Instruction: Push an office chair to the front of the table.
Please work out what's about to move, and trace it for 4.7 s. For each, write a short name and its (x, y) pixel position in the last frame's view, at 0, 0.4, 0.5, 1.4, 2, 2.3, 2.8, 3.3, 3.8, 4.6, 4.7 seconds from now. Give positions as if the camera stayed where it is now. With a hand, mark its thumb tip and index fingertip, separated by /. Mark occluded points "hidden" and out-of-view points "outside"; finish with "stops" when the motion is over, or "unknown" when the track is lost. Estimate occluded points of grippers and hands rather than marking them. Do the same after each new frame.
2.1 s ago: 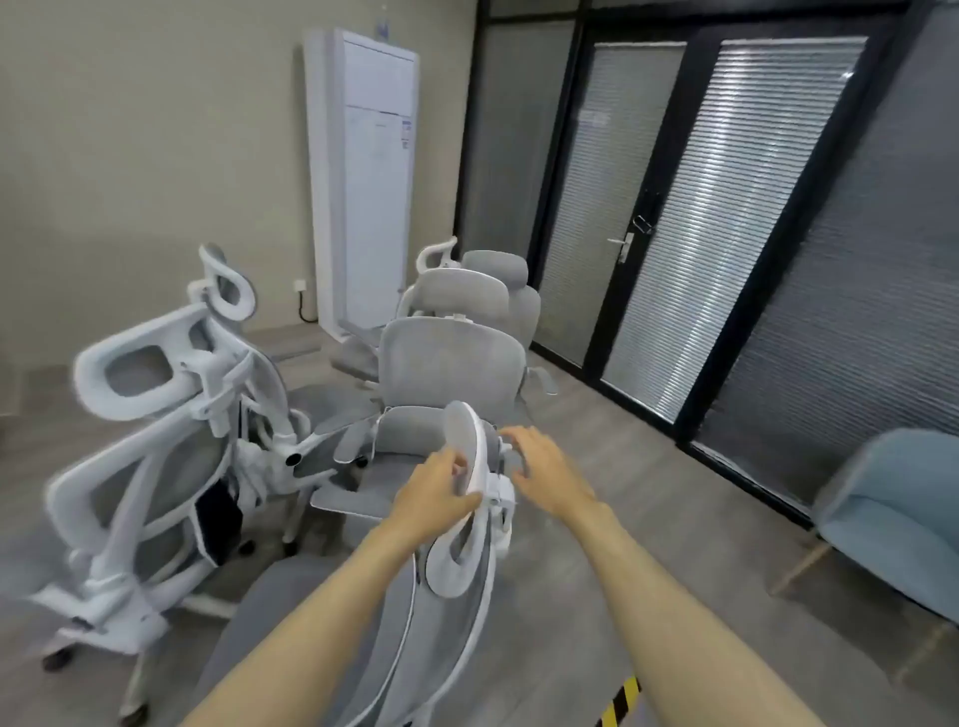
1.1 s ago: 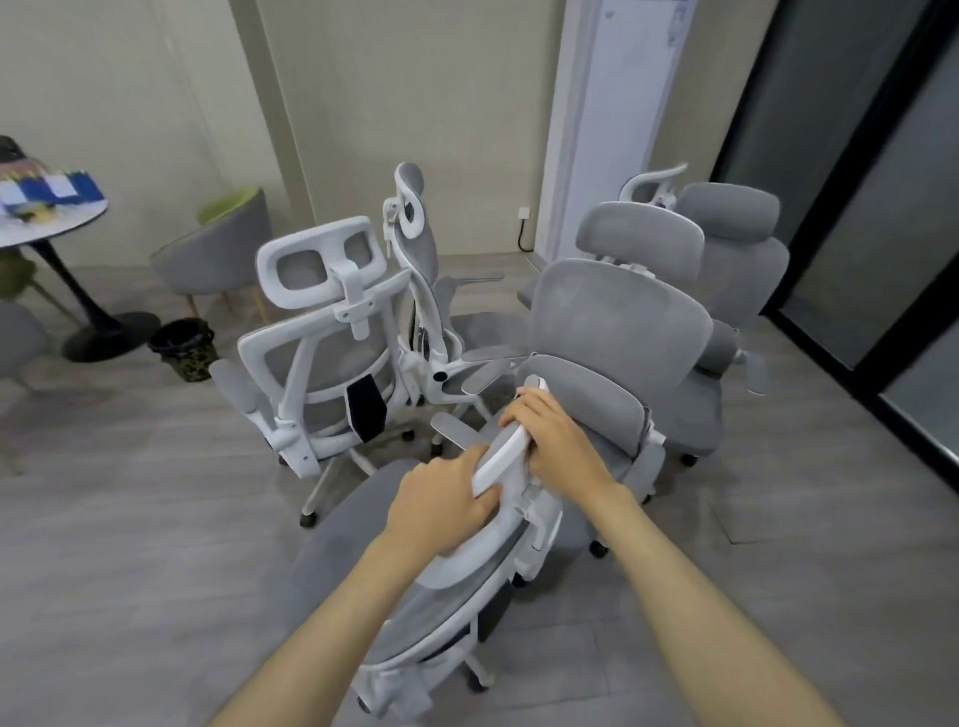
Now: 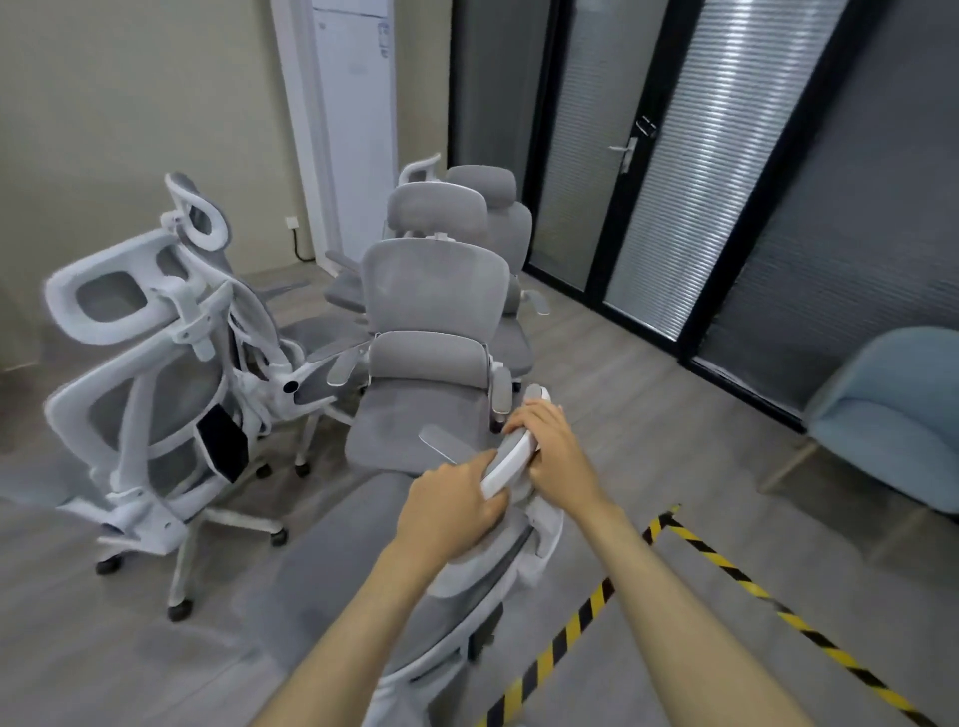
white-framed gray mesh office chair: (447, 603) outside outside outside hidden hidden hidden hidden hidden hidden hidden
left hand: (501, 484)/(497, 462) (551, 633)/(539, 582) (587, 698)/(565, 618) outside unknown
right hand: (537, 458)/(509, 438) (618, 600)/(582, 560) (653, 651)/(617, 604) outside unknown

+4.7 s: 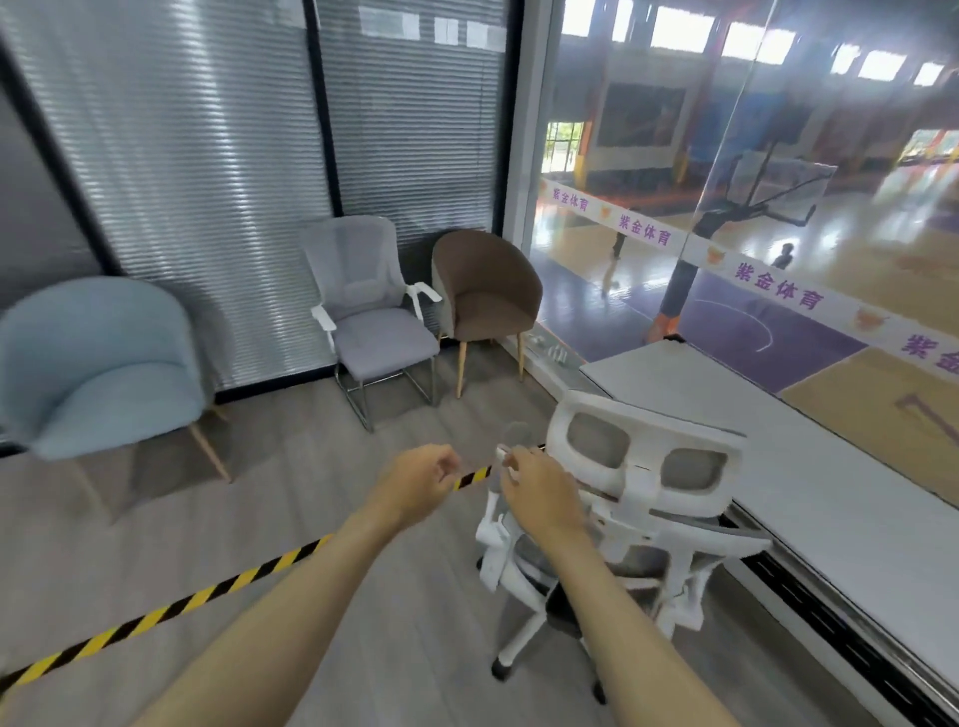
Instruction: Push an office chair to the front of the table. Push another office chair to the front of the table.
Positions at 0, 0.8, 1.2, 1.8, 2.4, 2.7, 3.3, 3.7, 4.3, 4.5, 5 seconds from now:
left hand: (447, 477)/(452, 477) outside unknown
right hand: (508, 466)/(510, 469) outside outside unknown

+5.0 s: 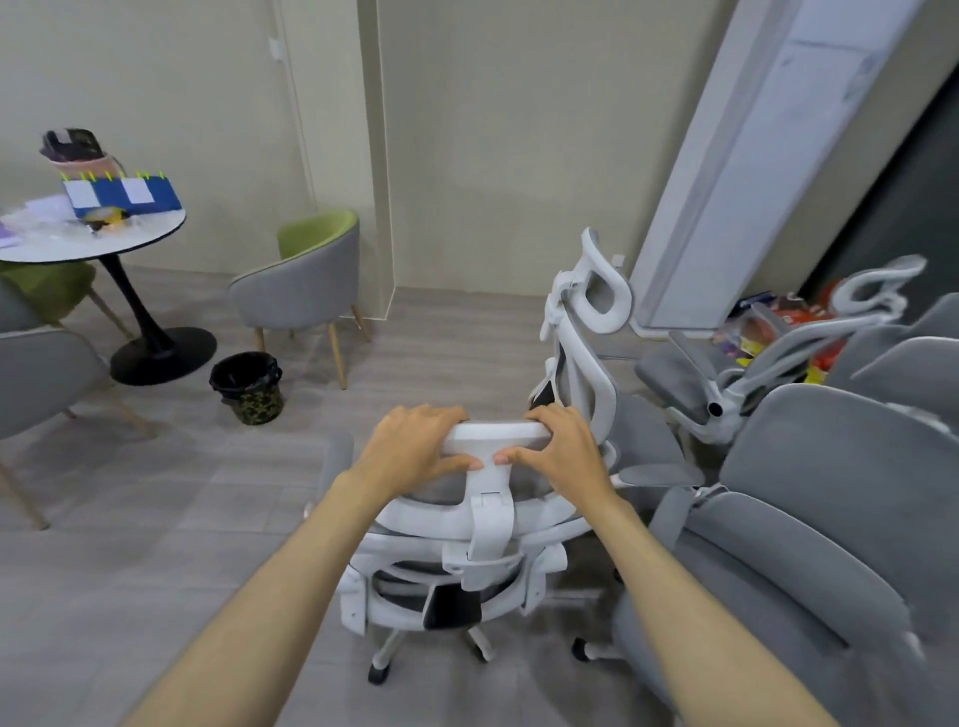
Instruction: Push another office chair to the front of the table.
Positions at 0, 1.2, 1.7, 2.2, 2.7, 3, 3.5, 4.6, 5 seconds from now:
white-framed gray mesh office chair: (454, 570) outside outside outside hidden hidden hidden hidden hidden
left hand: (483, 467)/(460, 425) outside outside unknown
right hand: (490, 454)/(522, 432) outside outside unknown

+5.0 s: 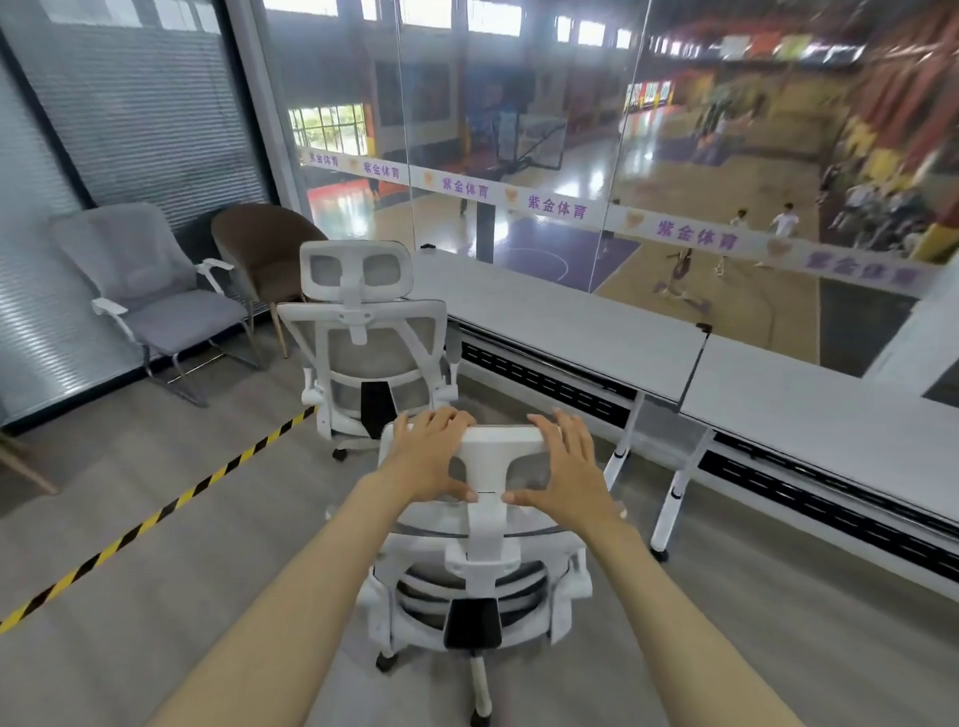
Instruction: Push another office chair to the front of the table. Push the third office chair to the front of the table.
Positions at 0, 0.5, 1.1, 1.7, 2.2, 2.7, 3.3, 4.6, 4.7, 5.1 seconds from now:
white-framed gray mesh office chair: (474, 582) (513, 515) (549, 450) (565, 429) (565, 429) (565, 429) (565, 429) hidden hidden hidden
left hand: (479, 493)/(474, 424) (526, 406)/(525, 353) (564, 340)/(563, 293) (542, 348)/(542, 349) (524, 372)/(517, 374) (421, 457)/(412, 463) outside unknown
right hand: (499, 493)/(535, 412) (534, 421)/(578, 344) (579, 354)/(631, 311) (591, 377)/(592, 376) (590, 394)/(587, 400) (507, 457)/(508, 472) (2, 693)/(33, 704) unknown

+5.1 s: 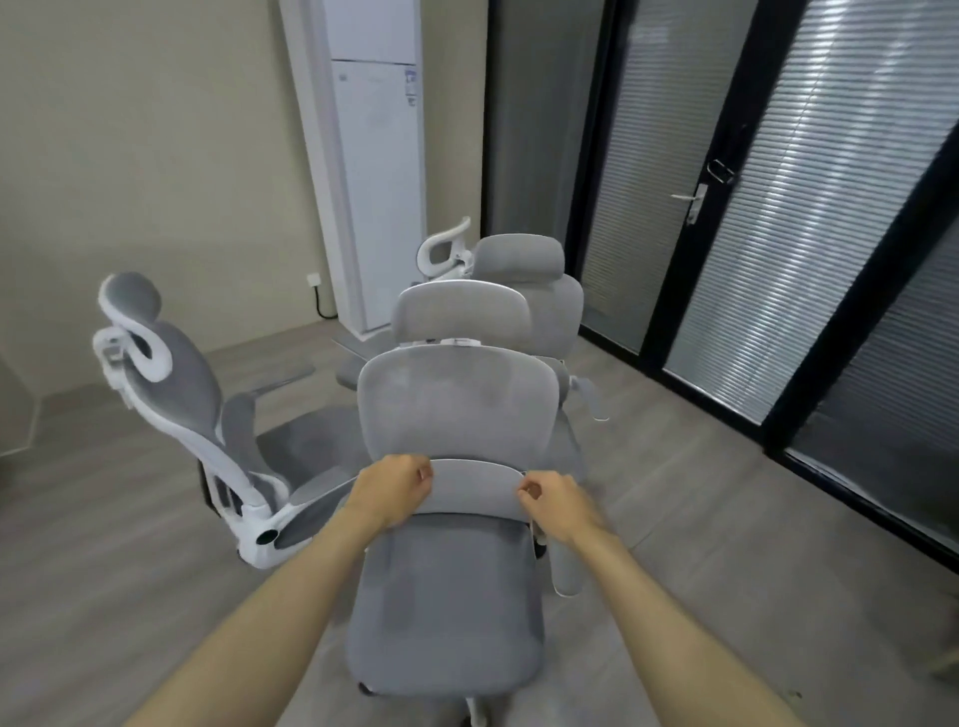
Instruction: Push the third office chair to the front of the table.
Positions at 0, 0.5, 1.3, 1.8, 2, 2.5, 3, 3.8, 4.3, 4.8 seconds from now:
white-framed gray mesh office chair: (456, 472) (456, 472) (454, 462) (457, 467) (456, 467) (440, 506) (441, 550) (465, 670) outside outside
left hand: (426, 474)/(426, 478) (430, 339)/(434, 333) (456, 295)/(437, 298) (453, 298)/(436, 299) (449, 302)/(434, 304) (418, 332)/(407, 326) (391, 388)/(403, 345) (404, 457)/(428, 440) (415, 671)/(471, 610) outside
right hand: (524, 494)/(519, 498) (510, 374)/(504, 369) (491, 325)/(498, 274) (488, 338)/(496, 297) (488, 355)/(496, 317) (478, 431)/(488, 398) (390, 468)/(416, 429) (409, 587)/(425, 557) outside unknown

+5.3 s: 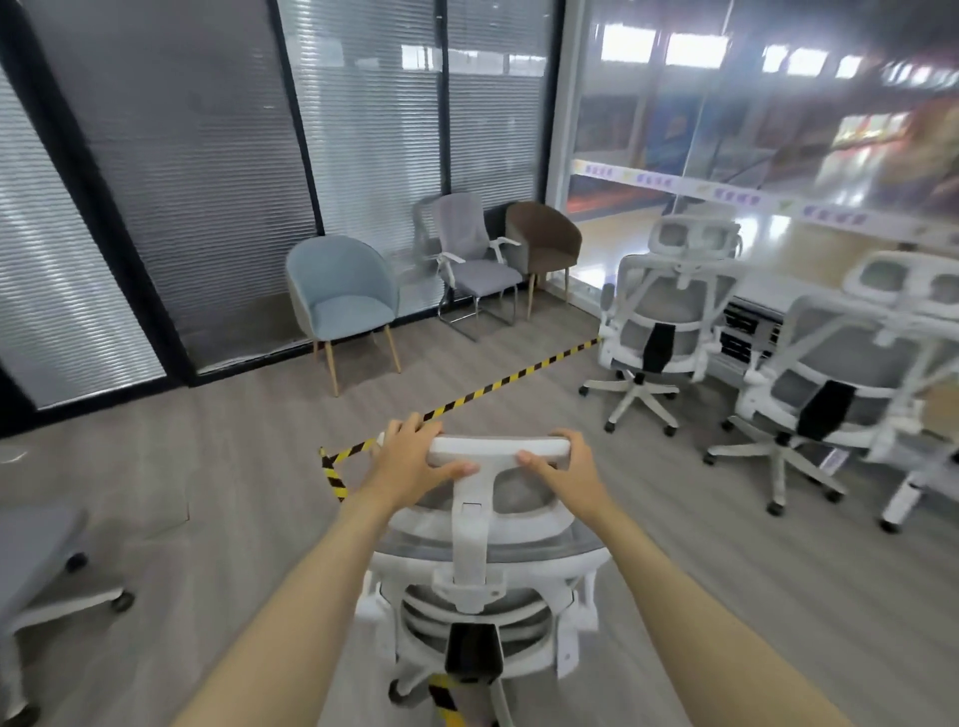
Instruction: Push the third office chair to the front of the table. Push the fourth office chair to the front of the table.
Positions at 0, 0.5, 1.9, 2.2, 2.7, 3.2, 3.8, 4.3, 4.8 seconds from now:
white-framed gray mesh office chair: (477, 600) (630, 635) (953, 603) outside outside outside outside outside outside
left hand: (477, 464)/(442, 448) (720, 519)/(682, 467) outside outside outside outside outside outside (829, 470)/(813, 468)
right hand: (522, 453)/(548, 437) (720, 528)/(744, 480) outside outside outside outside outside outside (895, 456)/(880, 461)

